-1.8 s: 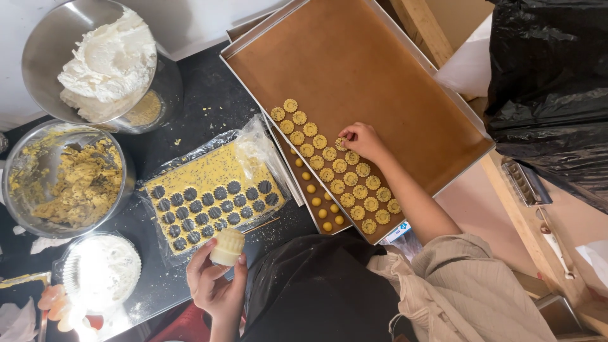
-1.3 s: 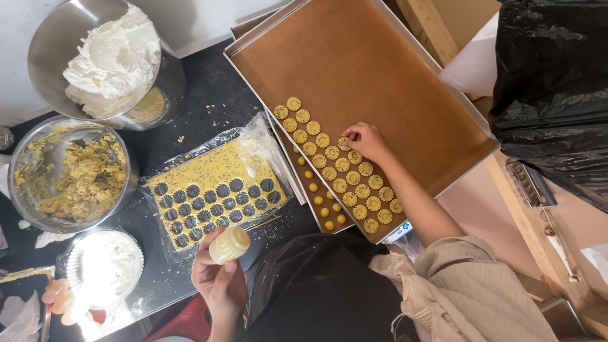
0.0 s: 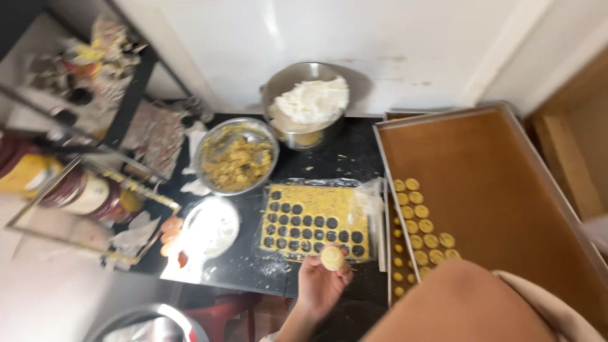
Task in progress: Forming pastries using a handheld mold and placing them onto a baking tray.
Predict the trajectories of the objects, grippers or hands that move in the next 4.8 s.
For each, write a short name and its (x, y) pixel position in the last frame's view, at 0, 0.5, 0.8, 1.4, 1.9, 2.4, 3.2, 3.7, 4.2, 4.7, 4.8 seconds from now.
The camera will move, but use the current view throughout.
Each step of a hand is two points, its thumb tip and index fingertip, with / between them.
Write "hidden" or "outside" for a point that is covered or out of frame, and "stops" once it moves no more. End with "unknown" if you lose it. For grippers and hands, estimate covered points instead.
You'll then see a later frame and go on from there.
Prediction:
cream plastic pastry mold: (332, 257) (297, 256) (235, 254) (208, 266) (221, 263) (234, 214) (226, 221) (217, 214) (225, 218) (231, 221) (230, 216)
left hand: (319, 255)/(333, 243) (285, 255)/(296, 241) (224, 257)/(237, 240) (187, 273)/(211, 247) (210, 267)/(230, 255) (222, 266)/(219, 261) (227, 265)/(227, 262) stops

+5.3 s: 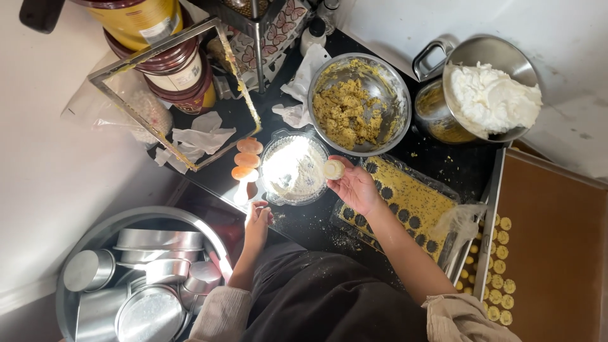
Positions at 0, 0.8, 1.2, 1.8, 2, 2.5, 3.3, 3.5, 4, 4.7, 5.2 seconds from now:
cream plastic pastry mold: (333, 169) (324, 178) (324, 185) (391, 173) (389, 173) (388, 171) (381, 175) (382, 175) (384, 174) (382, 177) (387, 185)
left hand: (268, 208)/(267, 203) (271, 203)/(275, 207) (271, 198)/(278, 205) (263, 202)/(274, 206) (261, 203)/(271, 207) (261, 202)/(270, 206) (276, 199)/(279, 198) (335, 199)/(336, 194) (388, 180)/(384, 166) (385, 183)/(383, 168) (384, 180)/(384, 182)
right hand: (345, 167)/(332, 157) (316, 185)/(326, 169) (318, 193)/(323, 177) (384, 180)/(392, 166) (382, 180)/(389, 167) (386, 183)/(386, 162) (382, 185)/(381, 168) (381, 187)/(379, 172) (385, 176)/(387, 172) (383, 176)/(387, 174) (397, 201)/(413, 182)

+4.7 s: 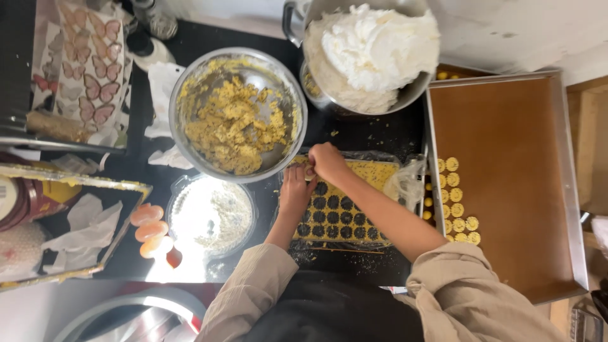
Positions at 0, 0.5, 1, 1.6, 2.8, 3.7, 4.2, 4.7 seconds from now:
cream plastic pastry mold: (310, 172) (313, 189) (364, 280) (433, 305) (494, 333) (509, 333) (498, 323) (503, 317)
round yellow seeded pastry: hidden hidden (367, 279) (433, 304) (506, 321) (521, 317) (508, 306) (512, 302)
left hand: (315, 178)/(304, 164) (306, 188)/(310, 186) (342, 257)/(365, 262) (406, 278)/(433, 278) outside/(480, 303) (494, 337)/(498, 314) (472, 318)/(497, 323) (477, 324)/(519, 335)
right hand: (311, 169)/(314, 164) (324, 216)/(332, 184) (356, 297)/(375, 272) (429, 327)/(450, 301) outside/(522, 321) outside/(540, 318) (534, 331)/(531, 312) (526, 321)/(518, 298)

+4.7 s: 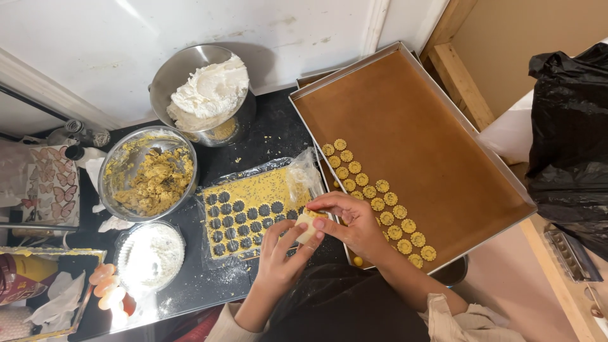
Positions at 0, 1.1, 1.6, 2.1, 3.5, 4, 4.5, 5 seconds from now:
cream plastic pastry mold: (308, 226) (269, 238) (276, 237) (283, 244) (261, 204) (257, 204) stops
round yellow seeded pastry: (314, 213) (373, 175) stops
left hand: (308, 243)/(319, 234) (279, 248)/(262, 232) (285, 249)/(268, 232) (271, 253)/(285, 228) (220, 275)/(231, 263) (211, 273)/(219, 264) (211, 271)/(218, 263) (222, 252)/(226, 246)
right hand: (318, 221)/(312, 207) (373, 175)/(373, 167) (373, 177)/(371, 171) (336, 204)/(333, 188) (258, 214)/(258, 199) (259, 213)/(255, 201) (260, 211)/(247, 202) (264, 209)/(253, 204)

